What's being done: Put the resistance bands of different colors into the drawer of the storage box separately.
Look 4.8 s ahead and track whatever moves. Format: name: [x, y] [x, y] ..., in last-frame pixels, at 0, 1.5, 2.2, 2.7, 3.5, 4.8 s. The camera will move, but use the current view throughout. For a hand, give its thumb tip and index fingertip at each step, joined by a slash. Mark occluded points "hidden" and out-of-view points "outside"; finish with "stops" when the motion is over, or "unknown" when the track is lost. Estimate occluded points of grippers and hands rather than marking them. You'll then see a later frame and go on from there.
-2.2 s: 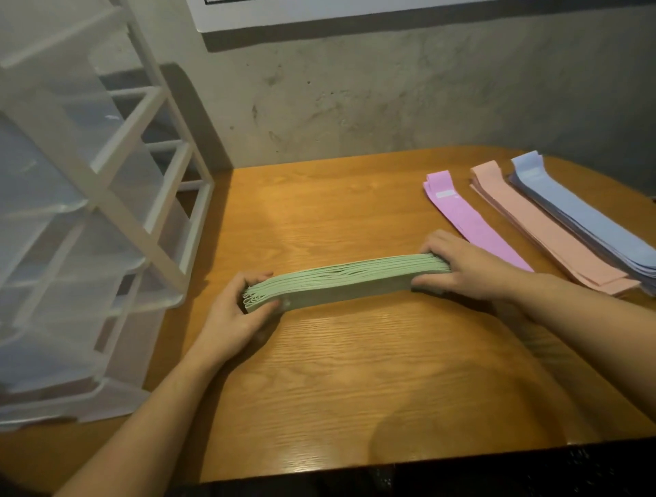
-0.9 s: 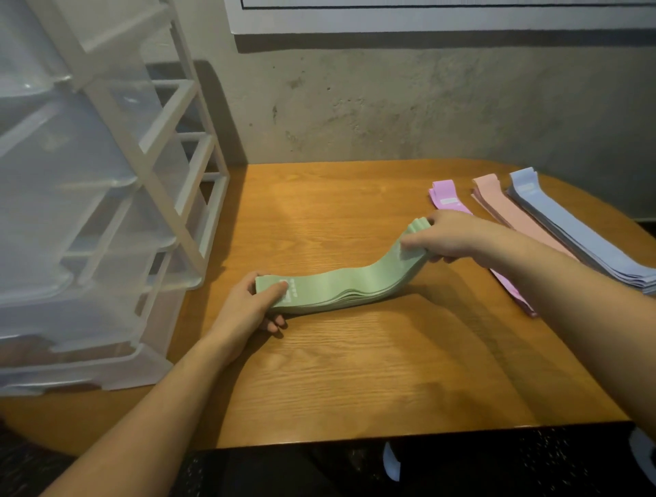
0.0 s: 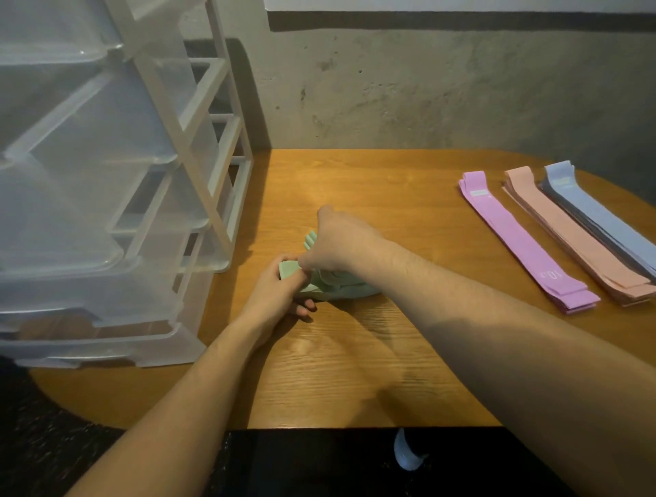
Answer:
stack of green resistance bands: [333, 286] [328, 270] [339, 282] [346, 306] [350, 308] [162, 374]
left hand: [312, 269]/[311, 264] [299, 258]/[313, 254] [343, 296]/[326, 256] [347, 341]/[329, 262] [336, 331]/[338, 264] [128, 430]/[113, 337]
right hand: [300, 259]/[321, 224] [337, 275]/[324, 245] [338, 312]/[328, 246] [375, 330]/[363, 291] [368, 328]/[348, 273] [205, 418]/[205, 323]

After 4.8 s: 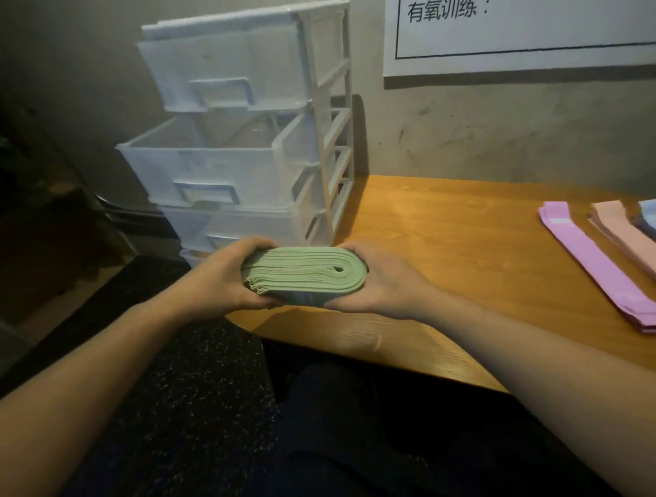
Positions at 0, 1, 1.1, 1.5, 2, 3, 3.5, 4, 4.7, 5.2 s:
stack of green resistance bands: [304, 274] [258, 261] [255, 267] [245, 262] [244, 292] [258, 305] [272, 296] stops
stack of blue resistance bands: [648, 213] [648, 213] [648, 213] [648, 213] [648, 213] [648, 213] [648, 213] [648, 213] [648, 213] outside
clear plastic drawer: [193, 256] [252, 304] [251, 311] [230, 314] [255, 310] stops
left hand: [280, 304]/[284, 249] [238, 286]/[242, 242] [236, 294]/[240, 252] [225, 289]/[233, 244] [223, 315]/[237, 279] [239, 343]/[266, 279] [255, 329]/[274, 273] [418, 255]/[416, 252] [647, 248]/[653, 243] outside
right hand: [324, 304]/[328, 256] [268, 280]/[278, 242] [266, 286]/[274, 245] [254, 284]/[264, 234] [259, 314]/[270, 268] [257, 324]/[265, 283] [263, 319]/[261, 272] [457, 242]/[452, 242] outside outside

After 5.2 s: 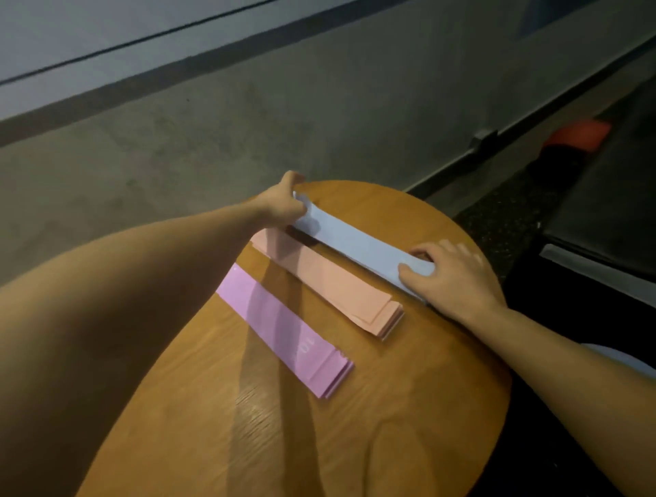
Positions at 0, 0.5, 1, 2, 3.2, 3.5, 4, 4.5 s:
stack of blue resistance bands: [361, 248] [356, 244] [345, 238] [130, 415] [108, 477] [89, 489] outside outside
left hand: [300, 206]/[299, 179] [308, 220]/[312, 191] [289, 210]/[289, 194] outside outside outside outside outside
right hand: [396, 263]/[410, 252] [395, 266]/[409, 256] [392, 268]/[404, 255] [240, 375]/[227, 349] [214, 411]/[210, 384] [189, 410]/[196, 369] [105, 448]/[121, 409] outside

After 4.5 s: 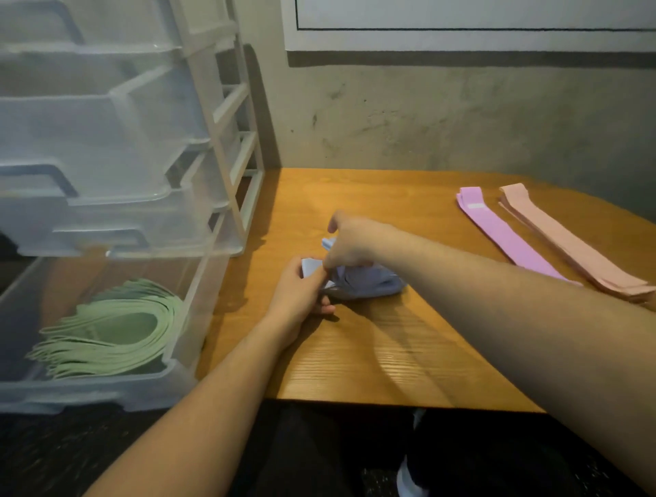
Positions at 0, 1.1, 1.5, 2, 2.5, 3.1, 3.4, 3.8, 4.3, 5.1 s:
stack of blue resistance bands: [359, 282] [347, 270] [354, 298] [360, 294] [297, 278] [120, 241] [136, 228] [105, 246] [10, 264] [56, 226]
clear plastic drawer: [108, 223] [108, 223] [108, 223] [108, 223] [108, 223] [105, 200] [108, 197] [75, 205] [46, 302] [77, 283]
left hand: [330, 263]/[327, 263] [344, 264]/[331, 252] [345, 322]/[341, 270] [349, 320]/[326, 270] [276, 312]/[256, 251] [91, 282]/[73, 216] [124, 263]/[90, 205] [82, 286]/[59, 214] outside [35, 260]/[52, 203]
right hand: [322, 264]/[333, 229] [343, 282]/[352, 249] [389, 318]/[367, 285] [383, 316]/[374, 274] [325, 301]/[323, 256] [160, 273]/[160, 215] [154, 258]/[169, 207] [134, 276]/[153, 224] [49, 296]/[82, 229] [98, 255]/[98, 204]

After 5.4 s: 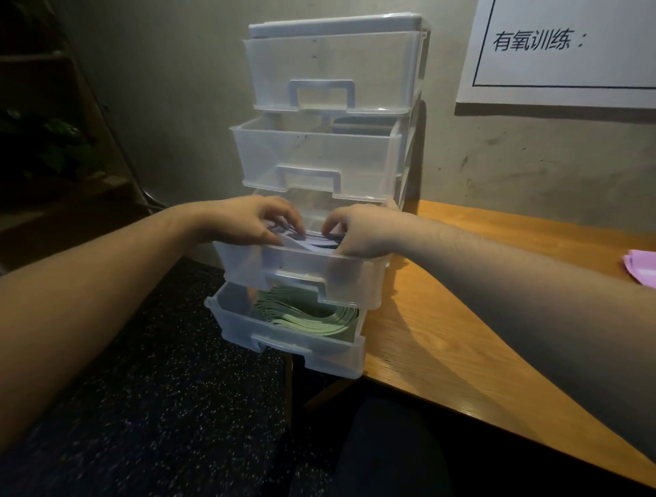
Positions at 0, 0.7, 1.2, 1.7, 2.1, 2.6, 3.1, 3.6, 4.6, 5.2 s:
stack of peach resistance bands: outside outside outside outside outside outside outside outside outside [601, 304]
left hand: [283, 247]/[305, 235] [298, 270]/[316, 241] [335, 221]/[331, 219] [473, 211]/[475, 212] [637, 263]/[632, 262] outside outside outside outside [537, 285]/[550, 260]
right hand: [328, 245]/[322, 230] [330, 254]/[326, 237] [337, 215]/[336, 214] [493, 216]/[479, 218] [655, 279]/[634, 278] outside outside outside outside outside

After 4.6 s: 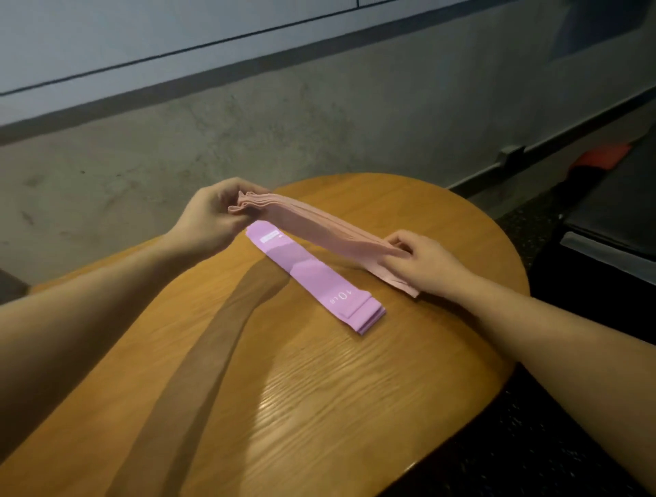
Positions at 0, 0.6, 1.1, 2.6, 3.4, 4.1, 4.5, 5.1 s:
stack of peach resistance bands: [323, 232] [175, 350] [137, 388] [137, 429] [64, 480] [58, 472] [53, 473] outside
left hand: [266, 215]/[267, 199] [107, 378]/[99, 338] [86, 419]/[66, 384] [71, 449]/[68, 425] [33, 443]/[36, 412] [47, 444]/[54, 430] [36, 462]/[29, 419] outside/[51, 455]
right hand: [378, 256]/[379, 253] [261, 311]/[259, 292] [244, 341]/[222, 327] [236, 310]/[259, 308] [27, 456]/[76, 382] [52, 426]/[22, 416] [167, 426]/[132, 369] [158, 469]/[146, 427]

